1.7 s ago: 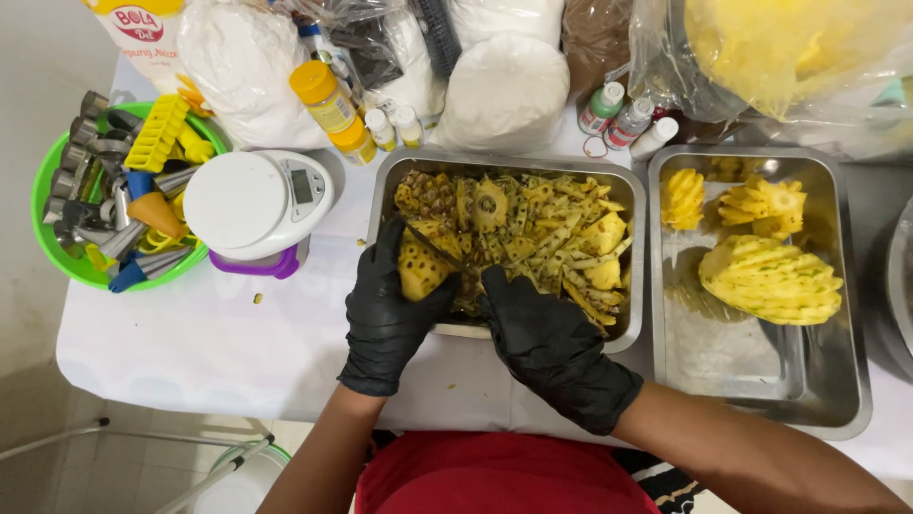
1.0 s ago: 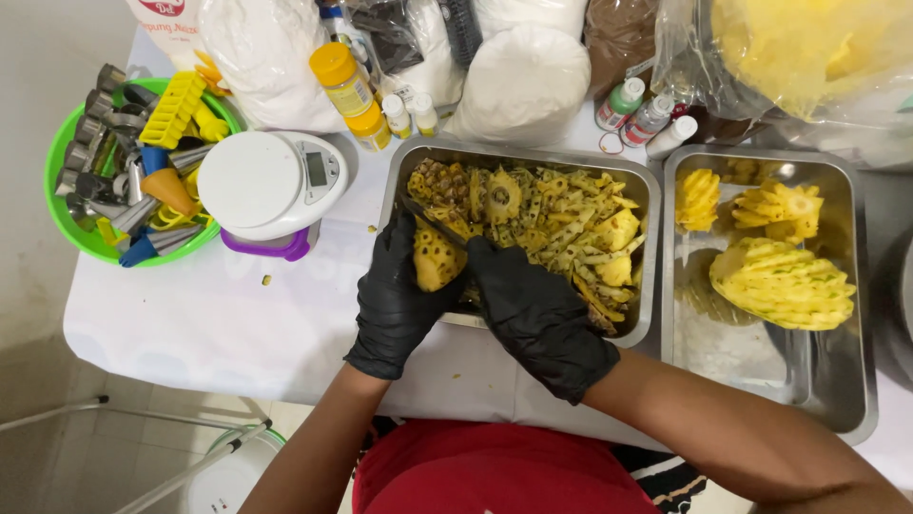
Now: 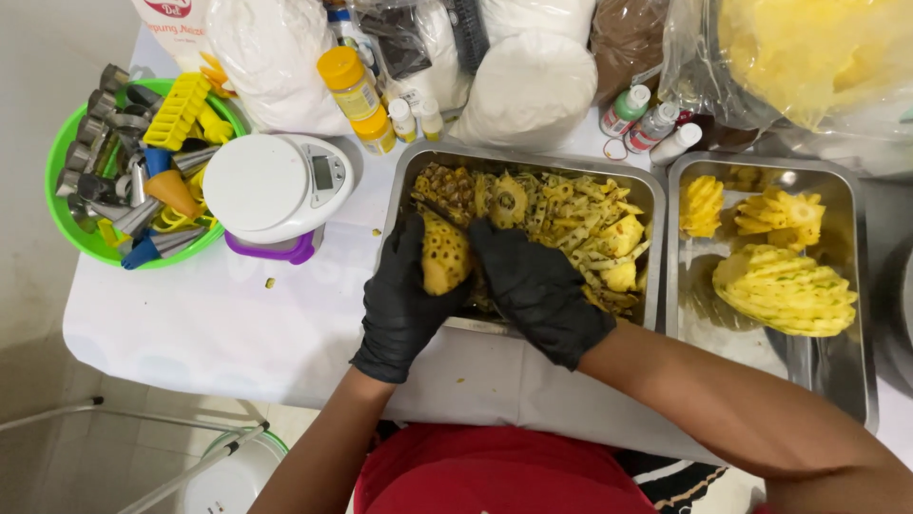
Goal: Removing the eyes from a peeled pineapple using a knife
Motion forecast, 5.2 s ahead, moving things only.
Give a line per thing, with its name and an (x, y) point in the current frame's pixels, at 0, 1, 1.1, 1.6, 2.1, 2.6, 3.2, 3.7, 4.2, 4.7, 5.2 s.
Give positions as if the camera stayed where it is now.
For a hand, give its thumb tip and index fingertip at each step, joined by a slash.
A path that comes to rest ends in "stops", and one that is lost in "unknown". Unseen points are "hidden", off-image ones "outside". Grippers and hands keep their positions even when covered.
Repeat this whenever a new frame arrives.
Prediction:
dark-bladed knife: (456, 226) (483, 237) (480, 235) (502, 214) (497, 224) (492, 228) (479, 260) (464, 248) (460, 234) (465, 227) (470, 224)
left hand: (472, 282)/(416, 215) (473, 293)/(428, 225) (469, 288)/(422, 220) (478, 290)/(435, 220) (460, 290)/(436, 218) (468, 291)/(426, 215) (477, 289)/(415, 217) stops
right hand: (466, 259)/(467, 210) (483, 249)/(488, 199) (483, 248)/(488, 199) (521, 264)/(530, 214) (523, 273)/(531, 220) (521, 267)/(525, 216) (505, 298)/(509, 246) (485, 295)/(489, 242) (472, 285)/(476, 230) (471, 276)/(473, 222) (466, 270)/(470, 215)

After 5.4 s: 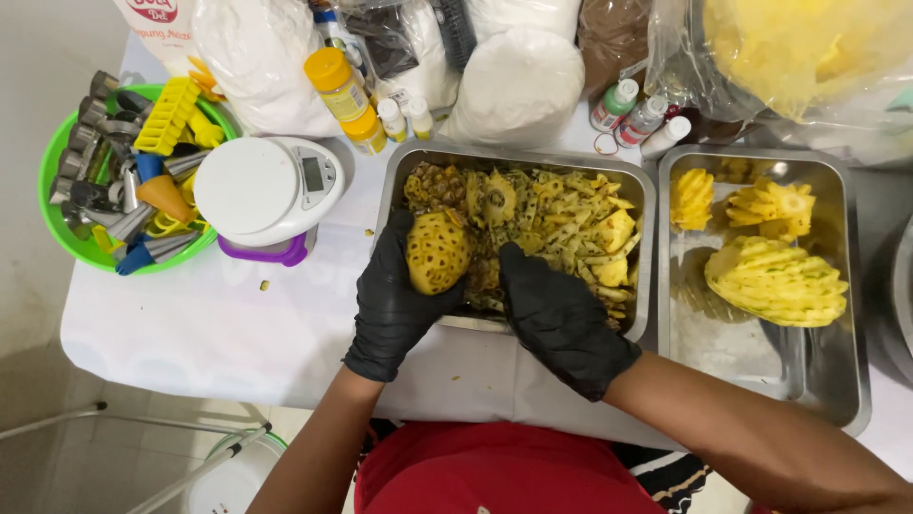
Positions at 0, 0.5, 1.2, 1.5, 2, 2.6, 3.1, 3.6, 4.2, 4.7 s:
peeled pineapple with brown eyes: (437, 251) (441, 253) (522, 191) (534, 195) (516, 193) stops
dark-bladed knife: (488, 248) (497, 235) (601, 163) (593, 192) (556, 234) (552, 233) (554, 233) (549, 235) (554, 234) (547, 214)
left hand: (466, 286)/(403, 214) (470, 282)/(407, 215) (512, 215)/(493, 141) (514, 169)/(512, 148) (505, 154)/(514, 153) (490, 154)/(515, 138) (488, 162)/(497, 130) (491, 162)/(491, 130) (495, 163)/(488, 128) (520, 179)/(484, 128)
right hand: (492, 300)/(496, 245) (503, 288)/(509, 231) (548, 248)/(566, 195) (558, 254)/(578, 200) (557, 258)/(579, 202) (551, 259)/(576, 202) (553, 257)/(579, 201) (552, 256)/(581, 198) (546, 254)/(578, 197) (545, 242)/(579, 191)

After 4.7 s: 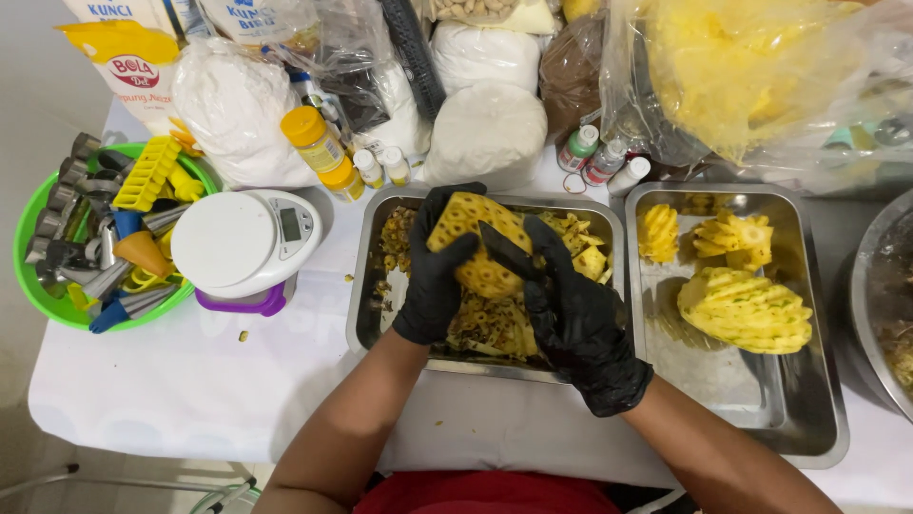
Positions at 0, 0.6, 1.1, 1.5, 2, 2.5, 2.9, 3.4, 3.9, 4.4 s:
peeled pineapple with brown eyes: (481, 243) (476, 246) (470, 242) (478, 251) (475, 247) (472, 243) (477, 247) (472, 246) (454, 238) (477, 232)
dark-bladed knife: (516, 258) (523, 259) (518, 268) (526, 259) (522, 263) (534, 258) (544, 265) (544, 265) (559, 258) (581, 279)
left hand: (489, 227)/(453, 179) (475, 252)/(468, 191) (465, 226)/(454, 171) (477, 262)/(470, 195) (463, 248)/(473, 193) (443, 213)/(459, 180) (452, 207)/(492, 195) (447, 200)/(479, 183) (425, 193)/(481, 182) (431, 187)/(485, 186)
right hand: (516, 286)/(545, 236) (526, 292)/(547, 241) (532, 285)/(544, 233) (538, 292)/(541, 241) (544, 291)/(538, 245) (551, 282)/(525, 262) (564, 281)/(535, 255) (565, 288)/(532, 258) (568, 283)/(540, 238) (537, 275)/(563, 242)

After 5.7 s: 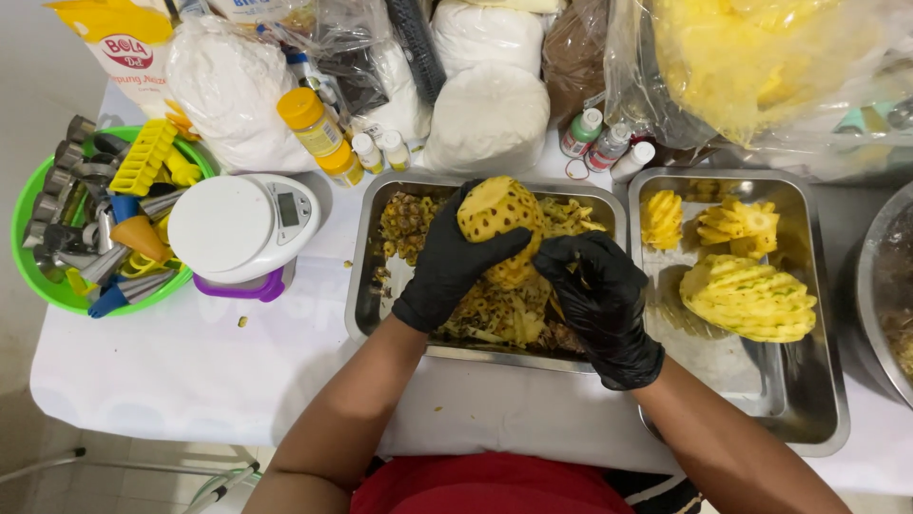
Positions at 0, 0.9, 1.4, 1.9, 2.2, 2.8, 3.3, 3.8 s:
peeled pineapple with brown eyes: (501, 228) (490, 214) (502, 224) (489, 212) (489, 204) (482, 196) (487, 206) (490, 206)
dark-bladed knife: (573, 263) (568, 268) (568, 267) (530, 252) (527, 250) (532, 256) (537, 251) (542, 240)
left hand: (533, 243)/(508, 186) (440, 166)/(501, 175) (472, 189)/(514, 197) (457, 171)/(501, 176) (474, 194)/(473, 158) (483, 220)/(465, 169) (491, 237)/(477, 164) (501, 251)/(473, 166)
right hand: (541, 252)/(563, 242) (516, 267)/(542, 230) (541, 273)/(572, 219) (528, 246)/(560, 212) (534, 250)/(562, 209) (540, 262)/(559, 213) (546, 267)/(557, 211) (554, 264)/(562, 215)

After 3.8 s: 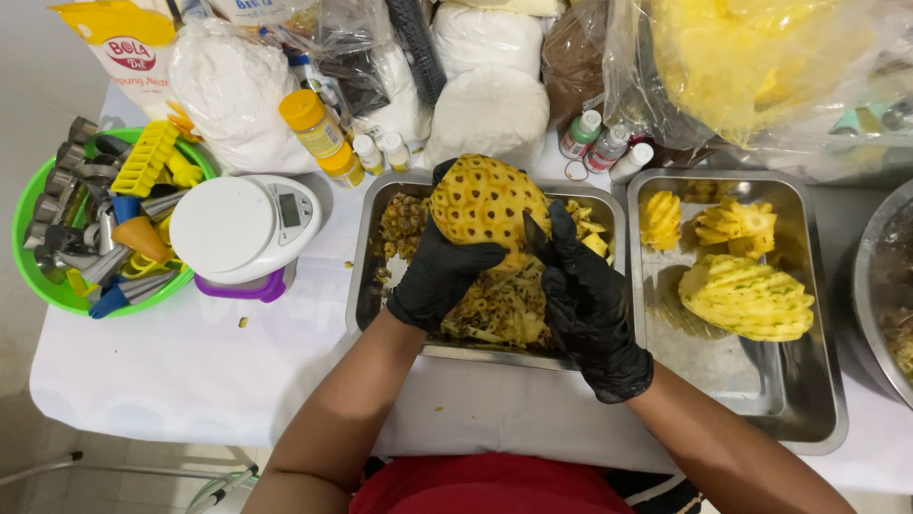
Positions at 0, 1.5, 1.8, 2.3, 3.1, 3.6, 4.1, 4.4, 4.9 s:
peeled pineapple with brown eyes: (489, 208) (480, 209) (483, 208) (474, 200) (475, 194) (482, 199) (481, 204) (481, 207) (498, 224)
dark-bladed knife: (541, 243) (535, 242) (532, 242) (543, 247) (544, 221) (539, 250) stops
left hand: (500, 253)/(472, 169) (489, 241)/(471, 172) (478, 233)/(456, 170) (466, 210)/(453, 175) (474, 209)/(454, 170) (484, 221)/(457, 162) (491, 231)/(477, 164) (498, 257)/(446, 167) (519, 269)/(462, 185)
right hand: (553, 267)/(560, 217) (523, 257)/(547, 232) (519, 255)/(547, 231) (542, 255)/(561, 227) (536, 248)/(573, 220) (522, 273)/(562, 236) (530, 268)/(572, 242) (533, 270)/(576, 250) (553, 273)/(548, 235)

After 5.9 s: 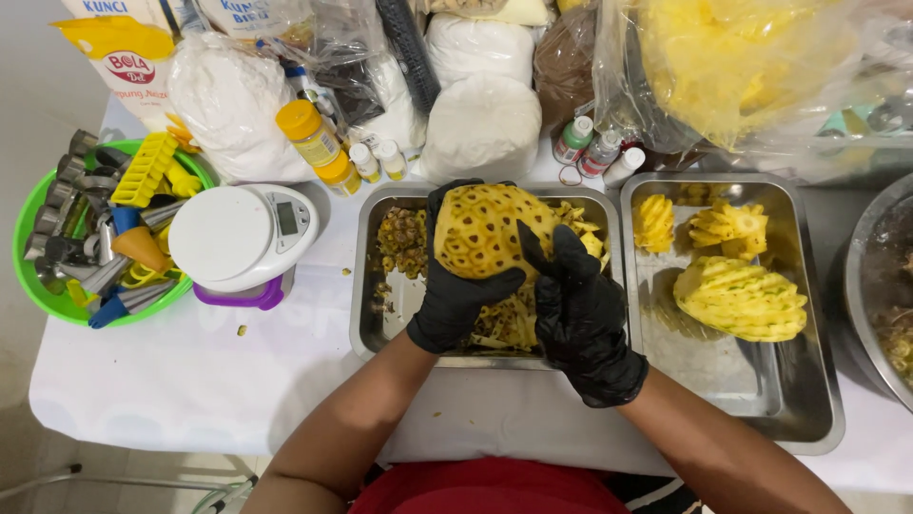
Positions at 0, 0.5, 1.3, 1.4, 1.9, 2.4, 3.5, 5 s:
dark-bladed knife: (536, 251) (525, 248) (554, 236) (553, 235) (571, 250) (592, 281) (527, 253) (507, 283)
left hand: (506, 260)/(457, 180) (506, 257)/(461, 187) (509, 256)/(485, 190) (508, 252)/(485, 187) (514, 254)/(484, 184) (490, 269)/(464, 229) (453, 190)/(508, 190) (457, 197)/(515, 203)
right hand: (537, 269)/(564, 234) (541, 271)/(544, 236) (532, 258)/(557, 221) (529, 257)/(556, 220) (550, 252)/(583, 221) (558, 267)/(587, 241) (520, 265)/(546, 215) (510, 290)/(528, 236)

